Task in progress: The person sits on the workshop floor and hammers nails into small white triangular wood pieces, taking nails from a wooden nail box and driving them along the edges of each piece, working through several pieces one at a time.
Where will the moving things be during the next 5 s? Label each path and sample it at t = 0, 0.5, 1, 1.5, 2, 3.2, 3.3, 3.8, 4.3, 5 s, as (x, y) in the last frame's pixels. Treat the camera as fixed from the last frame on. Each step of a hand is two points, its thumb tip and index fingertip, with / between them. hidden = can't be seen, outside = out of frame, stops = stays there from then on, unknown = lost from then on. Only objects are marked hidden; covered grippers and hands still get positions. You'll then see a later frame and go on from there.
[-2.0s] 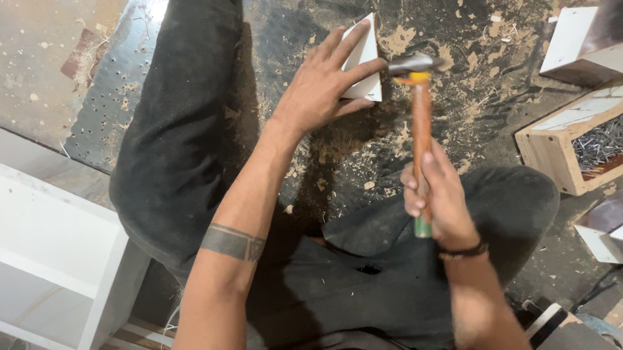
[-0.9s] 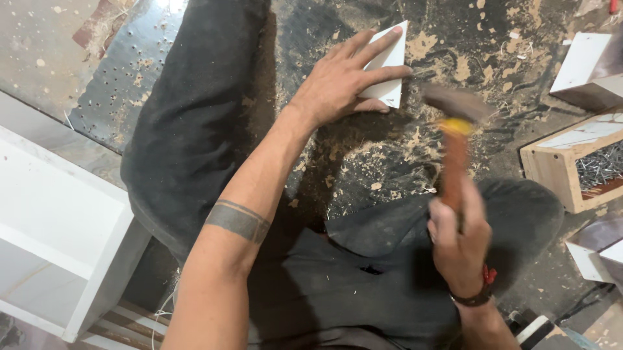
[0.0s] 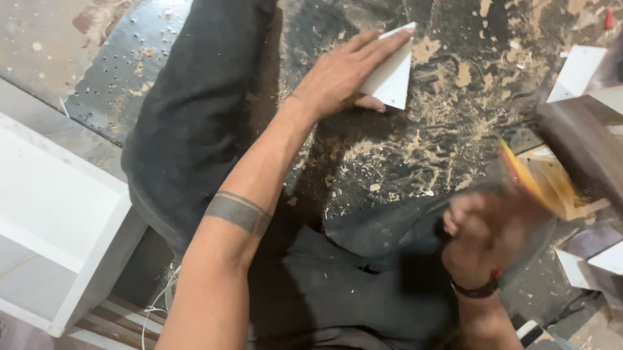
hammer with wooden handle and yellow tape: (535, 190) (479, 238) (477, 138) (450, 138) (456, 137) (427, 140) (399, 130) (398, 131) (406, 127) (474, 187)
left hand: (376, 111)/(406, 31) (361, 107)/(406, 37) (353, 94)/(388, 69) (346, 143)/(352, 134) (347, 144)/(353, 133) (348, 96)/(353, 88) (348, 96)/(353, 89) (353, 102)/(354, 84) (350, 101)/(348, 59) (355, 101)/(354, 59)
right hand: (472, 209)/(470, 192) (444, 195)/(459, 166) (442, 182)/(446, 164) (427, 180)/(431, 163) (430, 178)/(432, 162) (417, 190)/(422, 166) (407, 191)/(411, 164) (400, 182)/(400, 158) (408, 181)/(409, 157) (421, 192)/(432, 159)

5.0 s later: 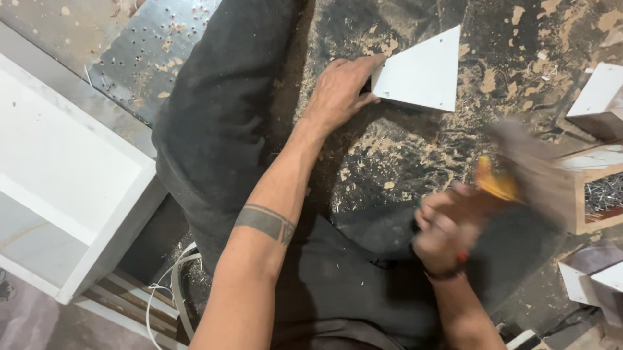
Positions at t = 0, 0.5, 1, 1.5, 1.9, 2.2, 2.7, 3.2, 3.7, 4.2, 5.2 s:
hammer with wooden handle and yellow tape: (492, 192) (413, 146) (489, 141) (442, 137) (411, 117) (494, 129) (505, 161) (457, 123) (405, 121) (445, 112) (436, 112)
white trapezoid wooden box piece: (422, 74) (424, 72) (433, 68) (373, 49) (365, 59) (366, 56) (366, 61) (363, 59) (361, 50) stops
left hand: (376, 97)/(381, 54) (382, 93)/(381, 59) (408, 64)/(447, 30) (373, 40)/(349, 50) (363, 47)/(352, 46) (363, 47)/(354, 44) (364, 49)/(353, 51) (361, 48)/(348, 47) (359, 35)/(351, 34) (358, 35)/(348, 29) (356, 34)/(347, 35)
right hand: (436, 193)/(451, 162) (411, 180)/(420, 155) (458, 184)/(450, 172) (415, 177)/(426, 165) (393, 159)/(410, 140) (435, 168)/(439, 150) (432, 177)/(433, 161) (413, 160)/(408, 156) (392, 172)/(388, 170) (417, 164)/(406, 165) (406, 162)/(397, 166)

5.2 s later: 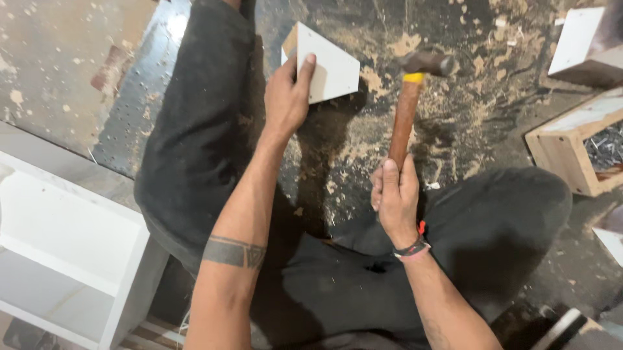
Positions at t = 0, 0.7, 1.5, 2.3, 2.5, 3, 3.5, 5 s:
hammer with wooden handle and yellow tape: (407, 107) (477, 198) (443, 131) (365, 122) (487, 157) (369, 126) (382, 106) (397, 113)
white trapezoid wooden box piece: (324, 65) (326, 66) (331, 62) (335, 63) (338, 66) (337, 67) (338, 81) (339, 82)
left hand: (309, 57)/(307, 58) (293, 55)/(306, 53) (301, 52)/(314, 51) (314, 54)/(323, 61) (316, 51)/(321, 47) (317, 54)/(328, 67) (326, 69)/(300, 31) (338, 48)/(321, 37)
right hand: (390, 162)/(384, 167) (365, 183)/(365, 187) (400, 192)/(389, 189) (361, 168)/(364, 174) (411, 190)/(403, 189) (366, 177)/(368, 184) (376, 158)/(372, 163) (385, 157)/(382, 169)

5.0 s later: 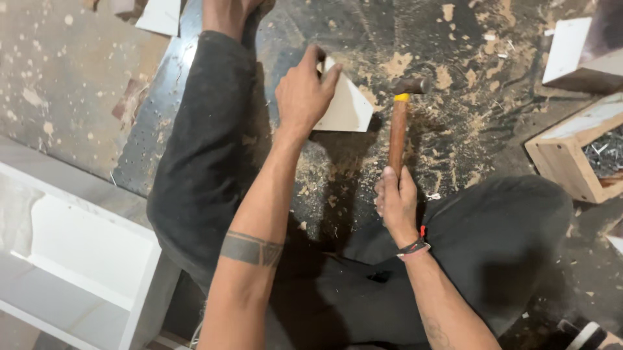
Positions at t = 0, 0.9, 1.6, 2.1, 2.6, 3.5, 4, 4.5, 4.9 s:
hammer with wooden handle and yellow tape: (398, 126) (378, 104) (434, 118) (421, 122) (393, 150) (414, 155) (398, 149) (397, 149) (417, 135)
white trapezoid wooden box piece: (341, 100) (335, 102) (345, 51) (349, 48) (351, 90) (358, 91) (359, 88) (359, 86) (346, 71)
left hand: (337, 69)/(321, 60) (309, 65)/(318, 56) (326, 114)/(319, 104) (381, 80)/(361, 74) (345, 136)/(346, 116) (342, 133)/(345, 119) (339, 132)/(345, 115) (341, 128)/(345, 113) (331, 155)/(324, 157)
right hand: (388, 170)/(386, 181) (378, 155)/(377, 159) (411, 166)/(403, 172) (404, 168)/(396, 174) (393, 196)/(390, 198) (410, 203)/(409, 204) (403, 197)/(405, 204) (398, 192)/(403, 199) (415, 183)/(413, 179)

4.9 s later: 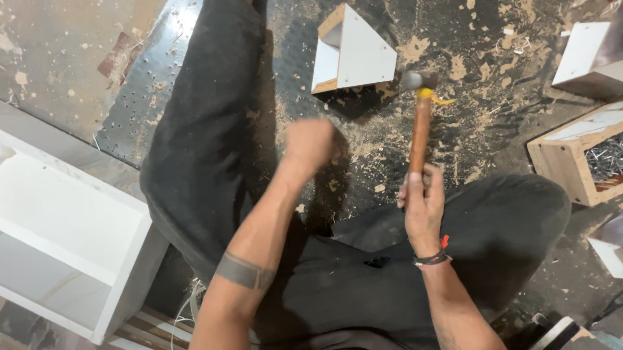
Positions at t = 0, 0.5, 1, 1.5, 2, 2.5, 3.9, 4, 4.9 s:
hammer with wooden handle and yellow tape: (421, 126) (414, 127) (404, 131) (436, 143) (527, 225) (540, 271) (388, 128) (394, 122) (403, 119)
white trapezoid wooden box piece: (356, 52) (356, 52) (354, 46) (352, 49) (352, 51) (355, 51) (341, 55) stops
left hand: (329, 139)/(321, 140) (362, 143)/(357, 129) (359, 85)/(361, 75) (354, 88)/(355, 81) (343, 80)/(356, 43) (331, 72)/(329, 18) (328, 75)/(320, 59) (329, 68)/(317, 51) (329, 71)/(323, 55)
right hand: (413, 174)/(411, 170) (401, 176)/(416, 170) (394, 180)/(405, 170) (416, 196)/(421, 168) (447, 232)/(445, 198) (412, 195)/(406, 198) (380, 166)/(384, 169) (386, 163)/(385, 170) (391, 154)/(390, 156)

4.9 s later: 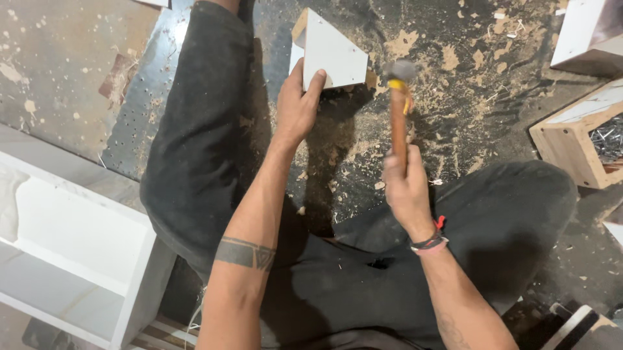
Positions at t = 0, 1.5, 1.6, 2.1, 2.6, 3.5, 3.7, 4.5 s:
hammer with wooden handle and yellow tape: (398, 115) (382, 89) (385, 76) (409, 81) (392, 81) (357, 67) (400, 40) (374, 44)
right hand: (389, 151)/(389, 153) (373, 125)/(372, 129) (383, 119)/(380, 133) (398, 118)/(387, 133) (388, 127)/(385, 137) (355, 106)/(364, 112) (390, 114)/(385, 117) (378, 104)/(374, 114)

